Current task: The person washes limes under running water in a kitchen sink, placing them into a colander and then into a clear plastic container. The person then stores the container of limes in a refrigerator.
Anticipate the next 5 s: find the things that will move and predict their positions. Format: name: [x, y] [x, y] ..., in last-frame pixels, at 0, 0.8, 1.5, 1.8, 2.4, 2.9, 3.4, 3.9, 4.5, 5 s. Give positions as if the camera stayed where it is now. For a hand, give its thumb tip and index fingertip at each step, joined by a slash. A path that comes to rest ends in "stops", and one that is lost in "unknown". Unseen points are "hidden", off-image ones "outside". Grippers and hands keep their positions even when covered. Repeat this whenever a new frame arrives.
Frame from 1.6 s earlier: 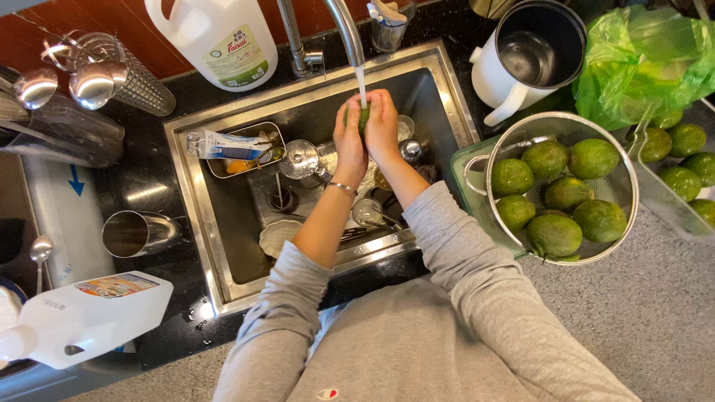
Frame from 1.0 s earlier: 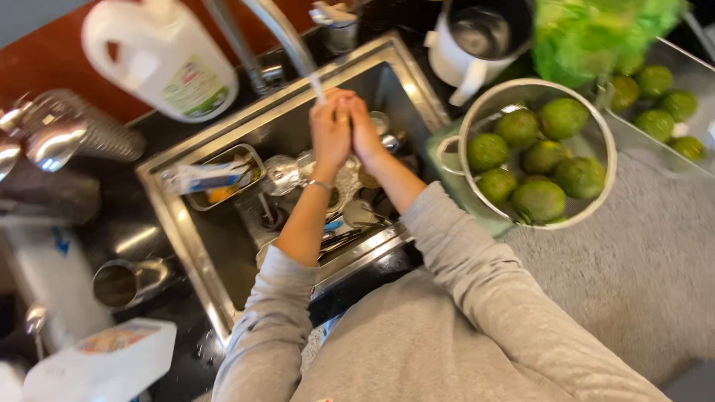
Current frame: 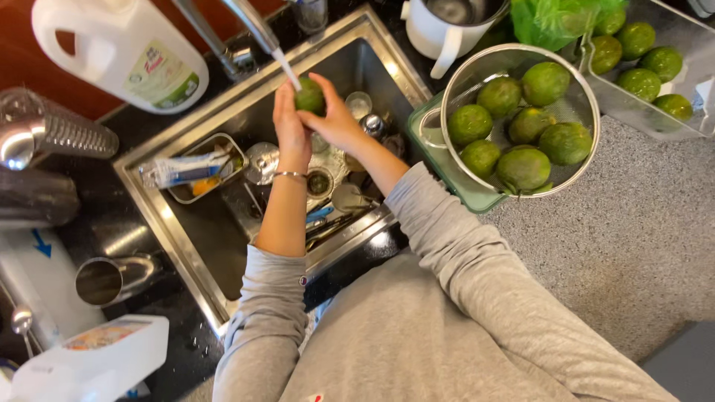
small dark green lime: [309, 97] [359, 115] outside outside outside outside hidden hidden hidden hidden
chrome faucet handle: [242, 58] [266, 58] [279, 61] [279, 61] [279, 61] hidden hidden hidden hidden hidden
left hand: [288, 90]/[297, 80] [237, 76]/[260, 58] [292, 75]/[307, 84] [401, 109]/[405, 144] [526, 87]/[520, 117] [601, 134]/[592, 114] [466, 202]/[459, 179] outside outside outside
right hand: [300, 117]/[313, 72] [347, 137]/[363, 92] [706, 84]/outside outside outside outside [607, 205]/[628, 204] outside outside outside

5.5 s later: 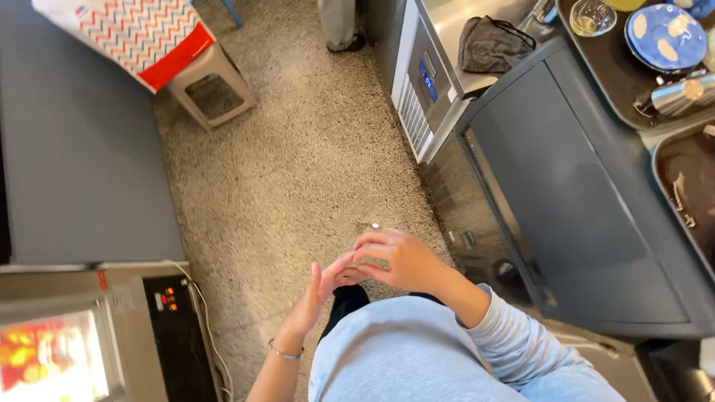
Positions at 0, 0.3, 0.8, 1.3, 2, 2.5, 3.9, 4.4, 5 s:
left hand: [313, 263]/[359, 255] [307, 187]/[346, 188] [338, 116]/[362, 118] [337, 71]/[373, 86] [503, 167]/[512, 161] [485, 207]/[498, 209] [380, 165]/[387, 171] [427, 205]/[431, 213] [539, 338]/[537, 342]
right hand: [361, 270]/[358, 258] [347, 193]/[346, 182] [363, 116]/[367, 113] [420, 83]/[418, 82] [521, 78]/[508, 85] [570, 53]/[544, 61] [468, 182]/[457, 181] [483, 270]/[475, 264] outside

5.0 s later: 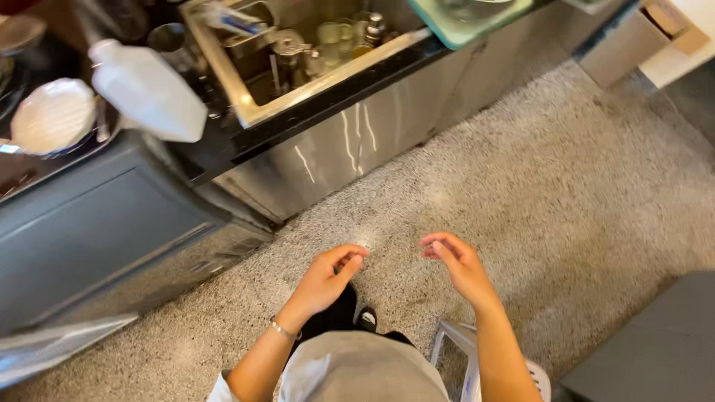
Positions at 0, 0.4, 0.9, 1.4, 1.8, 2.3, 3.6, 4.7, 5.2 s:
large green lime: hidden hidden hidden hidden [391, 11] [327, 48] outside [322, 20] [335, 1]
left hand: [363, 259]/[369, 254] [413, 147]/[418, 148] [414, 50]/[420, 56] [389, 16]/[394, 24] [406, 6]/outside [310, 45]/[318, 41] outside [307, 2]/[310, 14] outside
right hand: [438, 241]/[426, 239] [487, 142]/[480, 139] outside outside outside/[381, 14] outside outside [332, 23]/[325, 21] outside

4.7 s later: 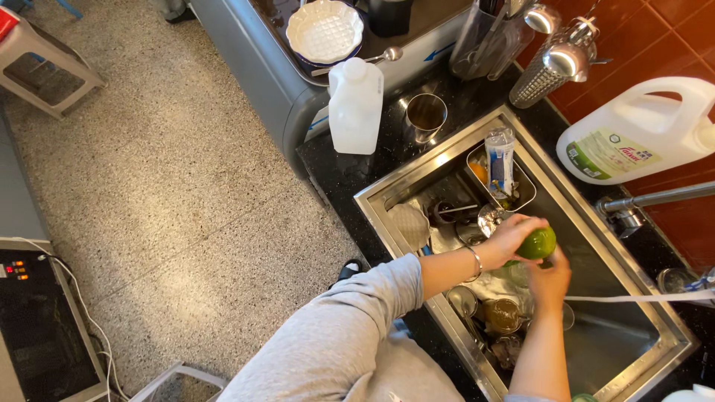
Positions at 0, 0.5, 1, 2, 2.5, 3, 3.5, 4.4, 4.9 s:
large green lime: [536, 242] [564, 260] [596, 279] [601, 283] [594, 280] [588, 276] [617, 307] [631, 293] [614, 292]
left hand: [545, 224]/[540, 227] [637, 306]/[630, 302] [613, 280]/[622, 277] [618, 301]/[621, 280] [616, 303]/[616, 295] [600, 267]/[589, 267] [635, 290]/[621, 293] [635, 263]/[630, 283] [606, 290]/[605, 267]
right hand: [539, 254]/[543, 244] [640, 319]/[626, 285] [615, 293]/[613, 278] [628, 306]/[622, 287] [618, 317]/[622, 302] [622, 284]/[611, 270] [648, 331]/[639, 310] [655, 323]/[666, 304] [645, 318]/[637, 291]

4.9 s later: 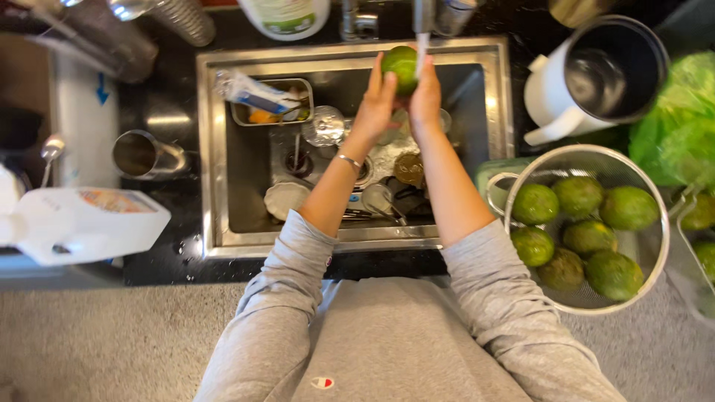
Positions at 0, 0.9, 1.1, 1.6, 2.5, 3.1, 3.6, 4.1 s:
large green lime: [401, 69] [428, 100] [412, 102] [418, 125] [384, 147] outside hidden hidden
small green lime: [531, 247] [531, 247] [531, 247] [531, 247] [531, 247] [531, 247] [477, 215] [413, 177]
chrome faucet handle: [366, 22] [366, 22] [366, 22] [361, 16] [348, 4] stops
left hand: [391, 79]/[379, 61] [421, 65]/[422, 66] [345, 37]/[361, 38] [335, 10]/outside [313, 139]/[322, 136] [575, 234]/[585, 218] [562, 226]/[565, 217] [431, 190]/[416, 152]
right hand: [430, 58]/[411, 47] [423, 96]/[437, 92] [405, 99]/[423, 91] [412, 116]/[429, 109] [375, 171]/[390, 120] outside outside unknown

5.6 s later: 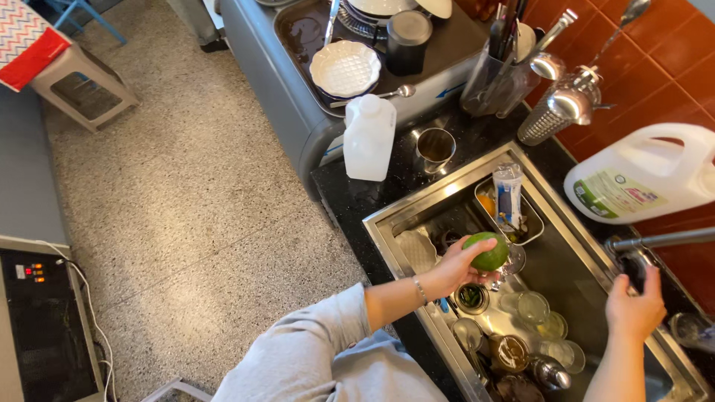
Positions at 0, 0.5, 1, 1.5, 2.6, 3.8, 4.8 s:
small green lime: [485, 251] [609, 306] [604, 317] [598, 291] [606, 299] [593, 308] [570, 327]
left hand: [496, 245]/[492, 241] [625, 309]/[611, 296] [613, 315]/[600, 311] [604, 288]/[609, 274] [617, 308]/[606, 279] [618, 299]/[619, 301] [643, 237]/[649, 260]
right hand: [628, 276]/[650, 269] [680, 347]/[653, 325] [699, 327]/[679, 300] [622, 298]/[597, 277] [633, 308]/[625, 289] [602, 315]/[605, 300] [554, 319]/[596, 328]

